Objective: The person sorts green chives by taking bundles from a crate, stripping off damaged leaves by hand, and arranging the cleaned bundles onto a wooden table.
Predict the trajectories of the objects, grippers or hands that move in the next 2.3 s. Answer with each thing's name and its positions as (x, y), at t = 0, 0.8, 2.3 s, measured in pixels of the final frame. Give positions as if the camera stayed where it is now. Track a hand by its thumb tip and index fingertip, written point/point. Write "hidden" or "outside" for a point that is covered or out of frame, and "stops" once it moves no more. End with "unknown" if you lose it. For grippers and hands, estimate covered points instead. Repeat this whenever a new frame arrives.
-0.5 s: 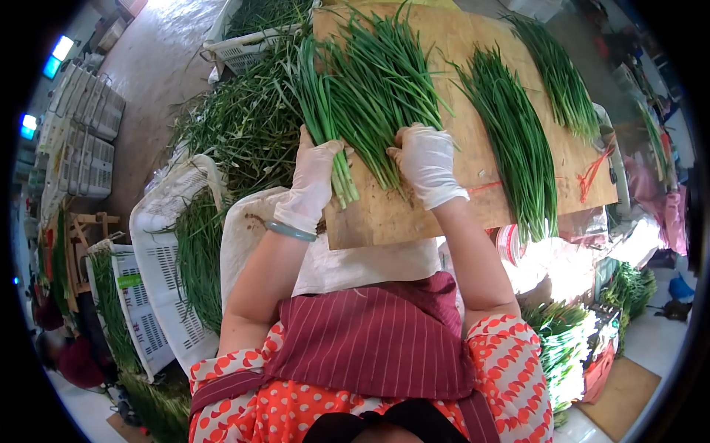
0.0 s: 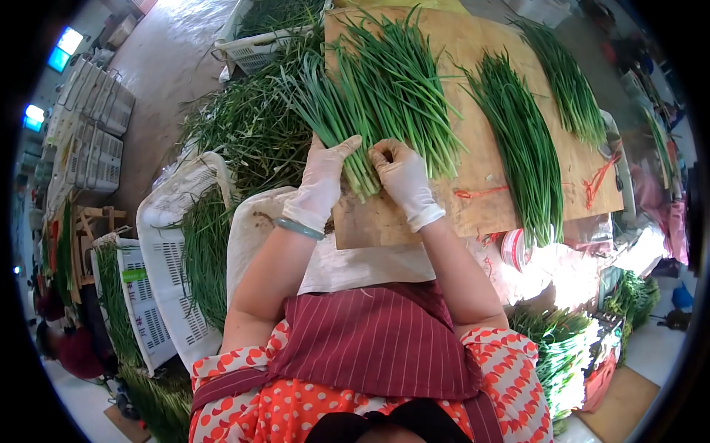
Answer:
small bunch of green chives: (335, 125) (325, 124) (314, 128)
left hand: (357, 142)/(341, 125) (335, 144)/(334, 143) (331, 155)/(328, 143)
right hand: (368, 155)/(372, 156) (368, 147)/(375, 136) (418, 149)/(419, 144)

